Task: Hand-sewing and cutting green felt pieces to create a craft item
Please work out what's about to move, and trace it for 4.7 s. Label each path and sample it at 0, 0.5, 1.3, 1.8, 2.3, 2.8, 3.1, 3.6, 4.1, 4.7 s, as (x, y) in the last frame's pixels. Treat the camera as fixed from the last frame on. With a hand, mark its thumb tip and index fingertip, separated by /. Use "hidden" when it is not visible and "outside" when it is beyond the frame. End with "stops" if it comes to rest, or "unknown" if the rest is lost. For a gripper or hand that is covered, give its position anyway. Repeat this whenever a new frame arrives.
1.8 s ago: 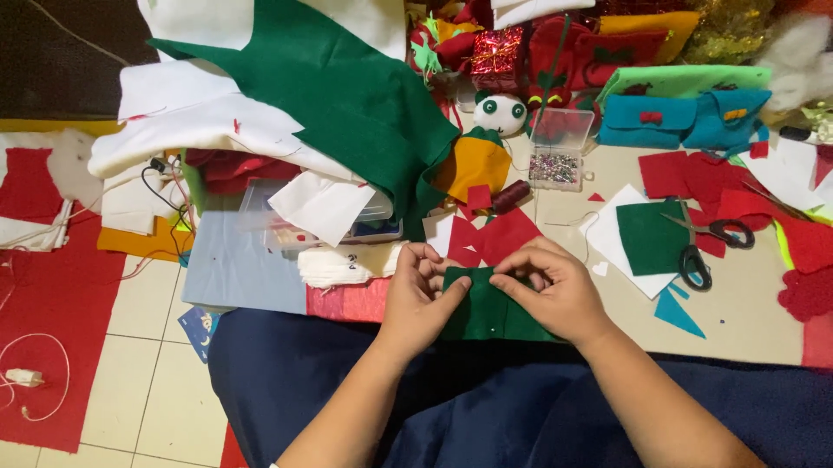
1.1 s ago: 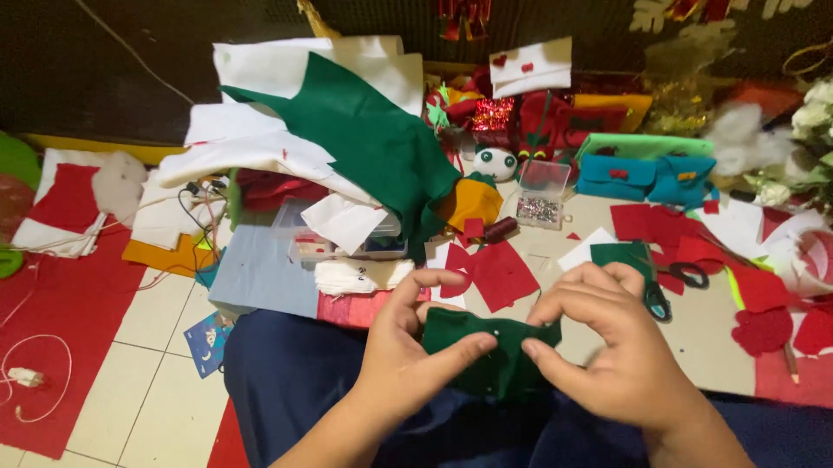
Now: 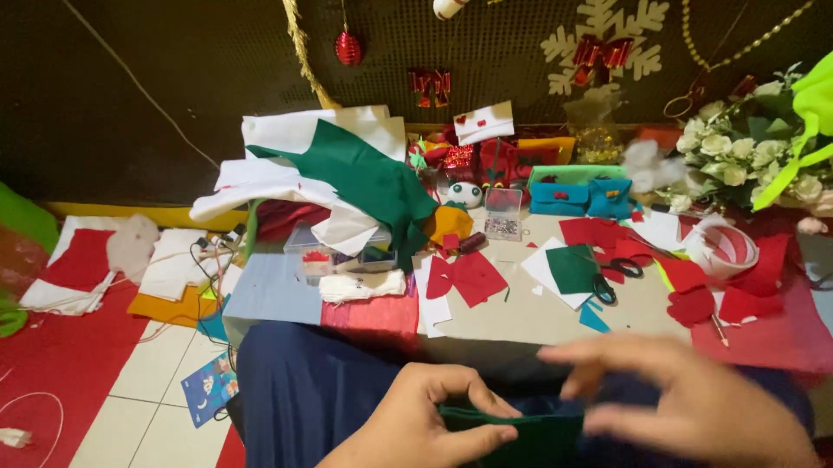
pinned dark green felt pouch: (527, 438) (507, 396) (496, 376) (502, 401) (516, 417) (523, 465) (523, 457) (507, 450) (512, 462) (527, 464)
sewing needle with thread: hidden hidden hidden hidden hidden (569, 425) (571, 438) (552, 426) (555, 437) (552, 417)
left hand: (503, 435)/(493, 427) (489, 404)/(477, 398) (480, 374)/(466, 368) (494, 376)/(480, 366) (511, 383)/(485, 353) (532, 450)/(499, 400) (513, 440)/(505, 397) (510, 422)/(490, 379) (518, 440)/(506, 382) (523, 450)/(507, 399)
right hand: (593, 410)/(556, 346) (510, 256)/(509, 251) (535, 255)/(532, 258) (732, 133)/(734, 119) (743, 447)/(738, 439) (598, 433)/(579, 414) (596, 444)/(582, 417) (562, 426)/(555, 413) (566, 429)/(561, 414) (576, 427)/(566, 404)

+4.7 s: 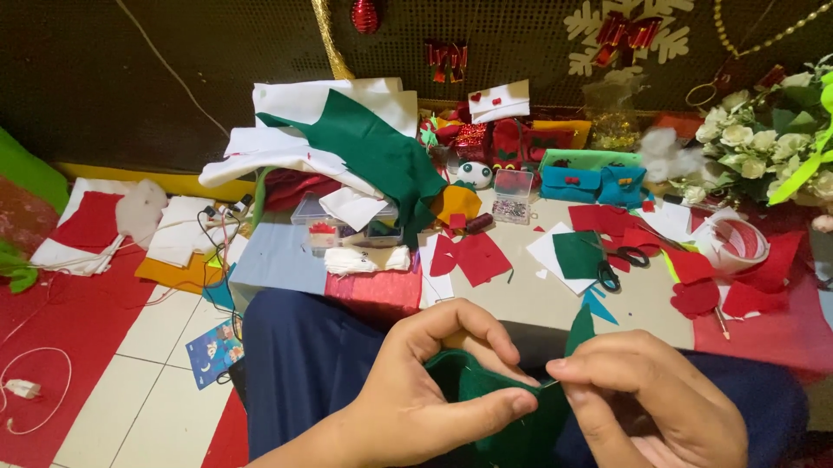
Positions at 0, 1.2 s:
pinned dark green felt pouch: (521, 424) (506, 406)
right hand: (571, 394)/(563, 371) (561, 397)/(538, 375)

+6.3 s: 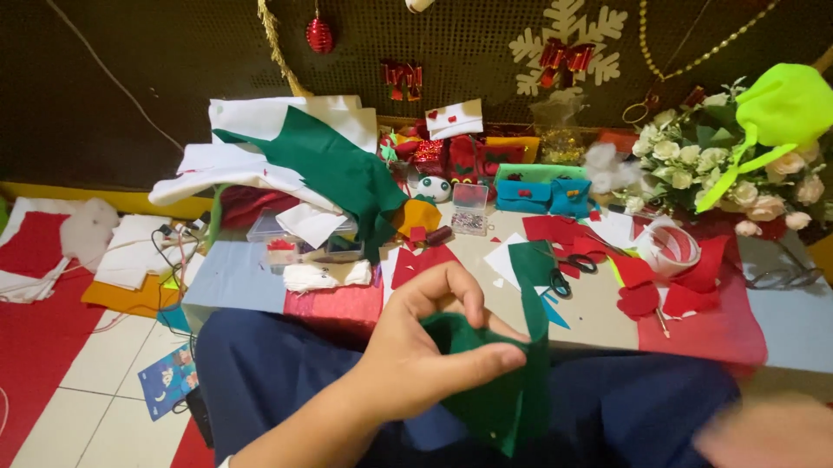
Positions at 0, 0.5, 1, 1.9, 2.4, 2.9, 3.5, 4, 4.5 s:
pinned dark green felt pouch: (505, 385) (505, 417) (507, 422) (502, 423) (500, 425) (501, 426) (497, 423) (486, 381) (475, 382)
sewing needle with thread: hidden (545, 395) (539, 403) (544, 409) (535, 410) (539, 410) (533, 417) (555, 397) (575, 378)
left hand: (508, 364)/(472, 326) (510, 402)/(470, 353) (513, 408)/(471, 356) (509, 406)/(469, 356) (509, 408)/(470, 355) (509, 408)/(470, 356) (507, 403)/(468, 352) (510, 386)/(460, 356) (511, 398)/(486, 369)
right hand: outside/(686, 442) (548, 423)/(564, 397) (545, 429)/(557, 405) (552, 446)/(572, 410) (543, 447)/(555, 417) (547, 448)/(562, 418) (547, 461)/(550, 431) (535, 422)/(542, 392) (546, 430)/(553, 414)

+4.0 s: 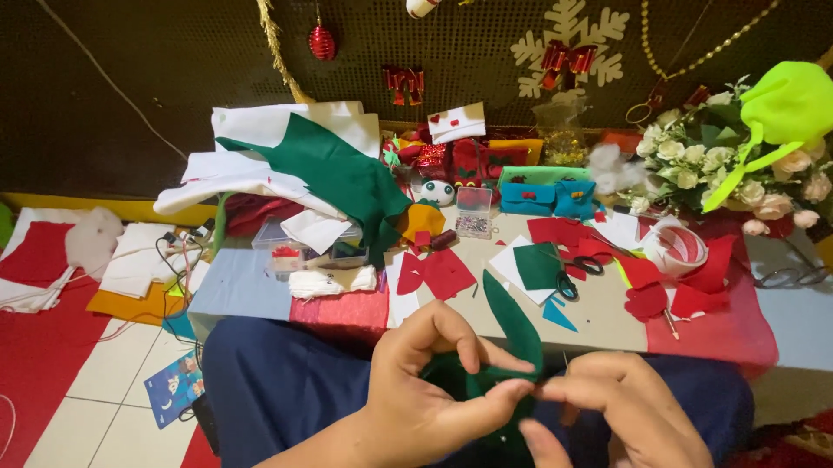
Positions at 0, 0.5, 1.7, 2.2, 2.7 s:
pinned dark green felt pouch: (489, 387) (478, 390) (481, 424) stops
sewing needle with thread: (559, 402) (579, 383) hidden hidden hidden
left hand: (513, 393)/(462, 364) (514, 405)/(489, 377) (511, 453)/(481, 406) (509, 457)/(477, 402) (510, 461)/(475, 392)
right hand: (539, 427)/(546, 398) (551, 436)/(558, 419) (567, 455)/(549, 430) (564, 454)/(547, 427) outside/(544, 436)

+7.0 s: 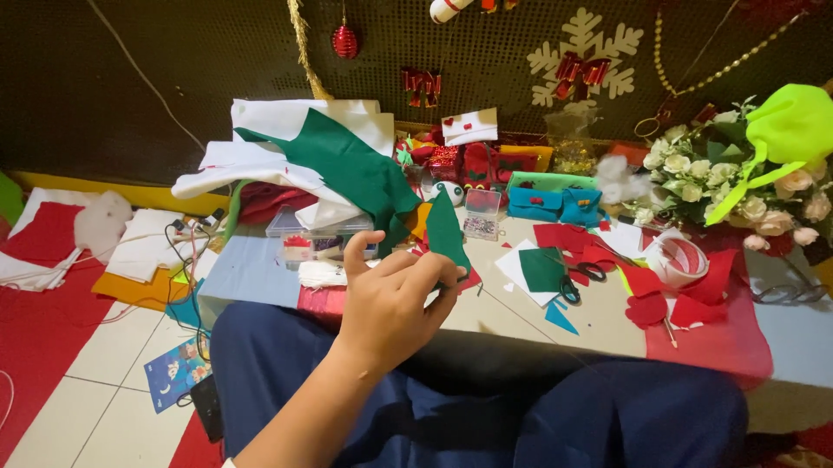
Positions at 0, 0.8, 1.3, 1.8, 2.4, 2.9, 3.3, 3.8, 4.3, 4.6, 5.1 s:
pinned dark green felt pouch: (445, 247) (488, 408) (496, 408) (491, 401) (495, 405) (501, 425) (494, 407) stops
left hand: (451, 266)/(447, 283) (501, 392)/(467, 329) (521, 431)/(483, 360) (506, 432)/(481, 341) (507, 424)/(504, 337) (502, 420)/(501, 334) (497, 423)/(502, 343) (504, 415)/(494, 338) (499, 426)/(491, 350) (497, 420)/(487, 348) (500, 416)/(485, 347)

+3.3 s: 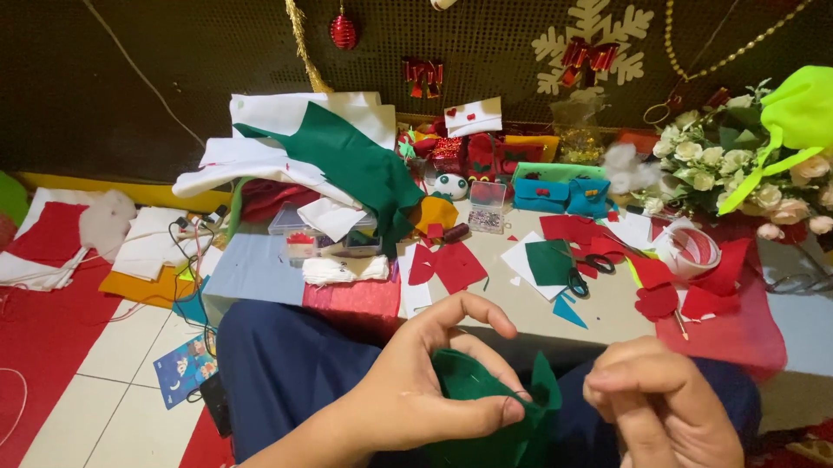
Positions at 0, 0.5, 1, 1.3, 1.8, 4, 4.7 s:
pinned dark green felt pouch: (501, 400) (496, 393) (498, 397) (495, 395) (498, 396) (503, 386) (515, 391)
left hand: (504, 416)/(508, 335) (511, 409)/(500, 330) (506, 420)/(498, 342) (504, 413)/(493, 340) (507, 409)/(491, 340) (515, 365)/(496, 296) (487, 338)/(496, 343)
right hand: (611, 389)/(603, 382) (552, 422)/(556, 413) outside outside (605, 431)/(606, 404) (718, 387)/(696, 339) (592, 382)/(601, 371)

